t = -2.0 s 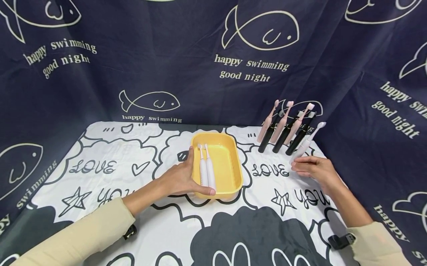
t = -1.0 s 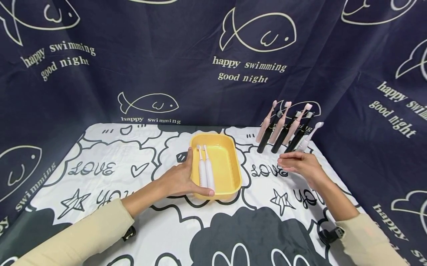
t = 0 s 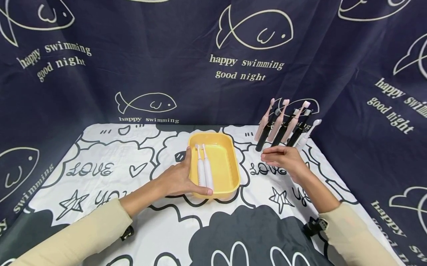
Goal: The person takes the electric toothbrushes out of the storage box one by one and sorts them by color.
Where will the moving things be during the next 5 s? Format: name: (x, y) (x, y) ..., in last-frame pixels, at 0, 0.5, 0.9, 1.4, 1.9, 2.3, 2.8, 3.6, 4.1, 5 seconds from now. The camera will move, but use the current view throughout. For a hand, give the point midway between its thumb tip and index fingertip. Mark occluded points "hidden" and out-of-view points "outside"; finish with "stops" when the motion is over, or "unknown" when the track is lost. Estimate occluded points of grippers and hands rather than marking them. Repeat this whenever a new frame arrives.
right hand: (267, 154) (260, 150) (253, 148) (245, 147) (239, 147) (234, 148) (229, 149) (220, 150) (213, 155) (208, 164)

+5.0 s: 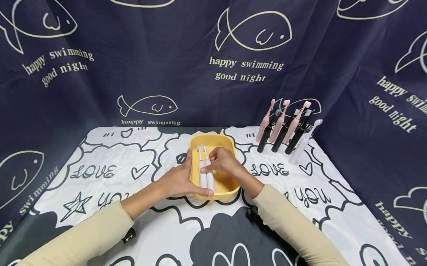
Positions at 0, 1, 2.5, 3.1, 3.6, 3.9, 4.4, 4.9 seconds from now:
white electric toothbrush: (209, 170) (214, 169) (216, 164) (221, 162) (224, 160) (226, 159) (229, 152) (232, 148)
right hand: (209, 165) (214, 163) (215, 159) (222, 157) (225, 157) (227, 155) (231, 148) (234, 144)

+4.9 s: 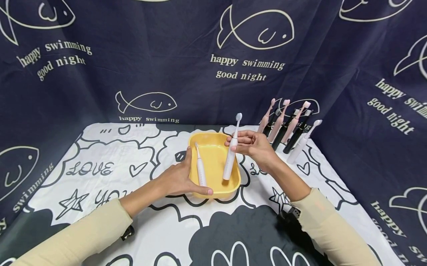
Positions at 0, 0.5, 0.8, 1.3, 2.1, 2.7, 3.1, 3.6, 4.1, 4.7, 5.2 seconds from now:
white electric toothbrush: (233, 147) (237, 144) (241, 141) (250, 138) (260, 137) (269, 138) (274, 140) (279, 141) (283, 142) stops
right hand: (235, 143) (240, 140) (245, 137) (253, 133) (264, 133) (274, 136) (280, 136) (284, 138) (287, 138) (289, 139) (292, 136)

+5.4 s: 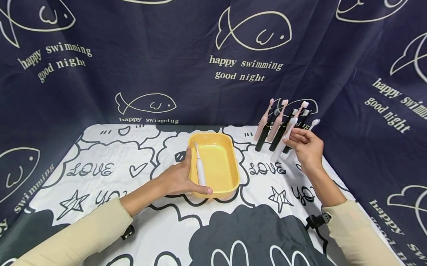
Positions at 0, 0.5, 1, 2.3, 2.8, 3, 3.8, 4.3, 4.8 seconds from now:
right hand: (292, 135) (295, 136) (296, 137) (279, 144) (269, 146) (265, 145) (247, 145) (235, 146) (221, 148)

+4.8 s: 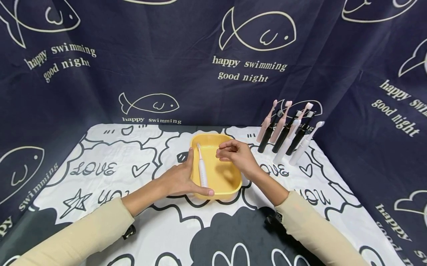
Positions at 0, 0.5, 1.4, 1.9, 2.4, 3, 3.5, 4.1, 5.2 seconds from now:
white electric toothbrush: (202, 167) (202, 167) (201, 167) (201, 166) (202, 161) (217, 153) (236, 141) (251, 133) (265, 136)
right hand: (223, 150) (213, 154) (203, 169) (203, 169) (204, 165) (219, 152) (239, 140) (256, 133) (267, 137)

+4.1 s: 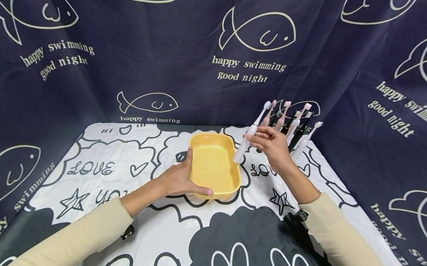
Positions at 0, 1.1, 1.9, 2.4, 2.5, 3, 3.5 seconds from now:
white electric toothbrush: (251, 133) (264, 136) (267, 141) stops
right hand: (256, 133) (267, 137) (269, 142) (273, 142) (273, 141) (275, 144) (276, 147)

